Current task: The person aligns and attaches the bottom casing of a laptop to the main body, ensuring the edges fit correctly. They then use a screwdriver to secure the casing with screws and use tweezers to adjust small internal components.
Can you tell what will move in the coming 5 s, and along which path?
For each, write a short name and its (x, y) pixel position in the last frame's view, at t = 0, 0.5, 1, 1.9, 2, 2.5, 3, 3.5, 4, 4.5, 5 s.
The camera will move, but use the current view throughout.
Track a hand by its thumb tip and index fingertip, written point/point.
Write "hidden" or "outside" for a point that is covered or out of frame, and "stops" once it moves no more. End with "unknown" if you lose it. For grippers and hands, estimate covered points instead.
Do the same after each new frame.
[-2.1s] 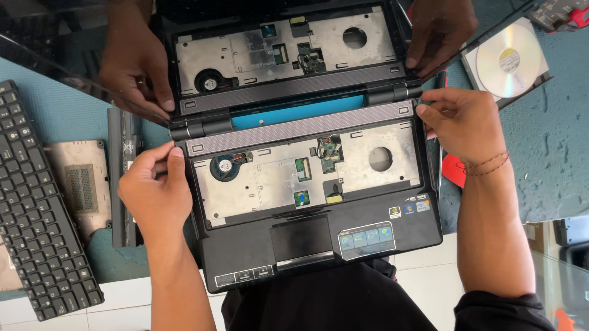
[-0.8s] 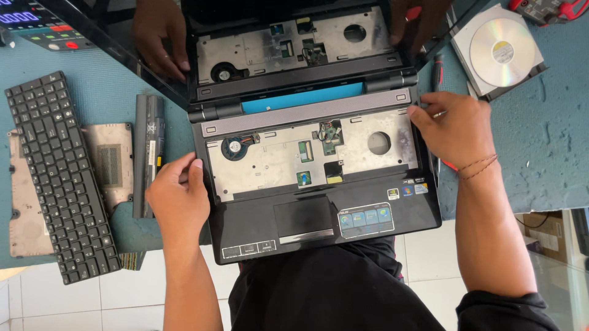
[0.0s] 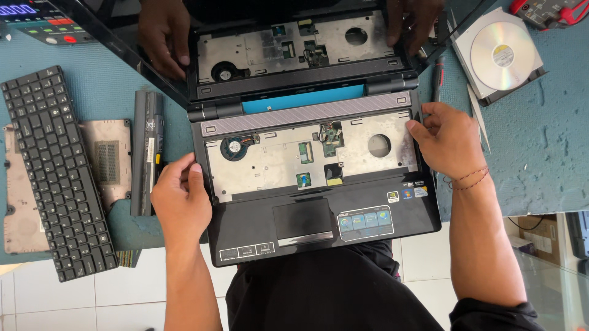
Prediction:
black and red screwdriver: (439, 78) (439, 78) (439, 78) (439, 78) (439, 78) (438, 72) (444, 67) outside hidden hidden outside
left hand: (192, 168)/(194, 155) (193, 172)/(193, 160) (199, 172)/(189, 149) (392, 189)/(390, 171) (395, 186)/(391, 169) (368, 178)/(370, 160) (325, 148)/(329, 132) (342, 104)/(353, 98) (433, 37)/(437, 23) outside outside
right hand: (412, 124)/(422, 109) (411, 130)/(421, 116) (421, 126)/(426, 116) (410, 97)/(429, 107) (416, 98)/(427, 106) (426, 88)/(442, 94) (439, 87)/(452, 102) (539, 87)/(501, 103) (509, 44)/(470, 42) unknown

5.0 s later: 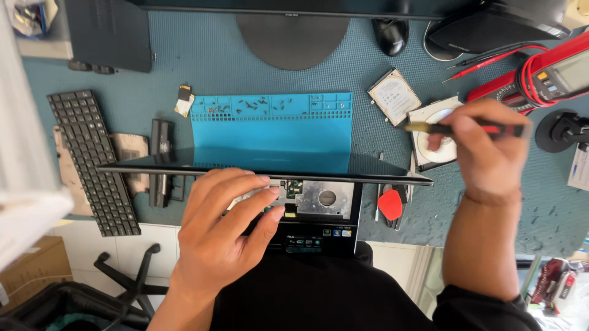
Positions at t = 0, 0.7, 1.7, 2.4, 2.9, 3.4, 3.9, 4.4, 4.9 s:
black and red screwdriver: (465, 130) (325, 109) (314, 90) (395, 119) (497, 252) (439, 266) (421, 269) (416, 266) outside
left hand: (276, 204)/(275, 196) (278, 234)/(278, 223) (314, 246)/(313, 241) (314, 240)/(312, 238) (349, 260)/(352, 219) (347, 247)/(352, 239) (338, 239)/(345, 235) (338, 241)/(344, 231) (334, 252)/(341, 246)
right hand: (455, 122)/(446, 124) (318, 113)/(318, 108) (306, 96)/(309, 96) (392, 124)/(389, 120) (500, 262)/(479, 237) (424, 270)/(418, 248) (406, 265)/(403, 242) (401, 262)/(399, 236) (563, 329)/(544, 319)

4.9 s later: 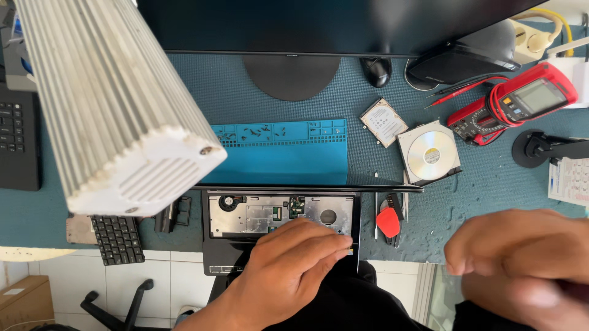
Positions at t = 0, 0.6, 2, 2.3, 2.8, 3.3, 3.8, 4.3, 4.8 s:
black and red screwdriver: (572, 291) (392, 282) (285, 133) (289, 138) (304, 100) (328, 103) (342, 101) (513, 186) (347, 290)
left hand: (342, 247)/(347, 241) (342, 240)/(354, 236) (332, 253)/(338, 239) (331, 259)/(339, 244) (329, 262)/(338, 246) (329, 264)/(337, 250) (320, 264)/(328, 251) (323, 261)/(331, 250) (302, 301)/(306, 284)
right hand: (529, 285)/(518, 286) (374, 245)/(354, 231) (299, 131)/(296, 130) (296, 135)/(297, 135) (296, 107)/(303, 111) (320, 97)/(322, 106) (341, 90)/(338, 100) (573, 194)/(529, 177) (371, 291)/(351, 288)

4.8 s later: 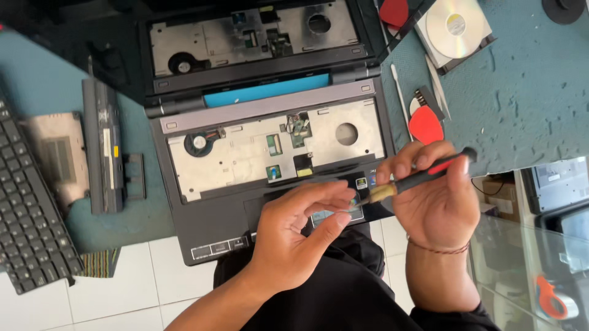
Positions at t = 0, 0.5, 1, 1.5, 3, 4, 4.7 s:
black and red screwdriver: (416, 178) (388, 247) (379, 216) (366, 216) (328, 148) (314, 154) (318, 154)
left hand: (346, 217)/(345, 187) (332, 274)/(334, 259) (318, 241)/(316, 233) (310, 235)/(308, 227) (302, 194)/(303, 192) (309, 197)/(311, 197) (305, 196)/(309, 198)
right hand: (461, 160)/(422, 171) (418, 239)/(391, 240) (406, 209)/(381, 209) (389, 212)/(369, 211) (327, 149)/(333, 130) (323, 163)/(321, 152) (307, 165)/(341, 144)

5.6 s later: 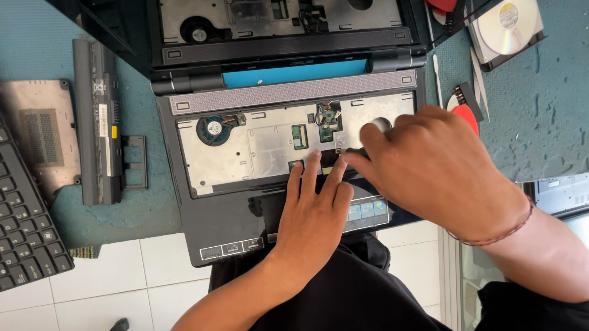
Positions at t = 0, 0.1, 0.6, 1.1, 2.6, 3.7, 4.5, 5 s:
black and red screwdriver: (357, 152) (356, 151) (356, 154) (360, 150) (352, 151) (370, 145) (370, 242) (298, 230)
left hand: (333, 197)/(338, 199) (333, 197)/(338, 199) (333, 198)/(336, 203) (331, 200)/(339, 200) (321, 196)/(319, 198) (321, 212)/(315, 219) (307, 256)/(293, 257) (260, 261)/(233, 239)
right hand: (343, 156)/(397, 152) (344, 157)/(393, 149) (364, 163)/(382, 152) (349, 155)/(408, 156) (355, 156)/(375, 146) (364, 142)/(381, 138) (377, 249)/(381, 232) (294, 240)/(297, 222)

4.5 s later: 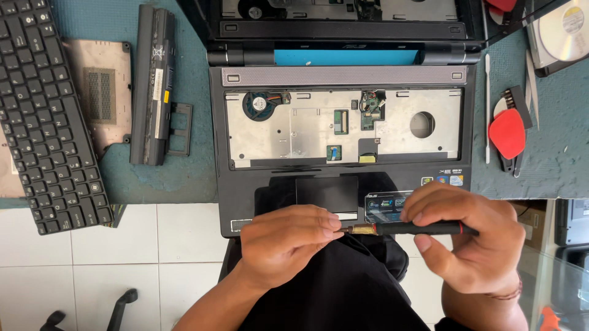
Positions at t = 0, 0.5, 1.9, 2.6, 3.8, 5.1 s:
black and red screwdriver: (410, 228) (338, 208) (211, 155) (191, 184) (214, 170) (211, 176)
left hand: (342, 236)/(330, 234) (295, 235)/(272, 209) (211, 179)/(205, 167) (210, 179)/(206, 169) (210, 181)/(208, 176) (211, 181)/(209, 180)
right hand: (417, 236)/(422, 220) (333, 218)/(338, 200) (207, 157)/(207, 150) (192, 171)/(214, 177) (211, 178)/(246, 160) (223, 188)/(237, 158)

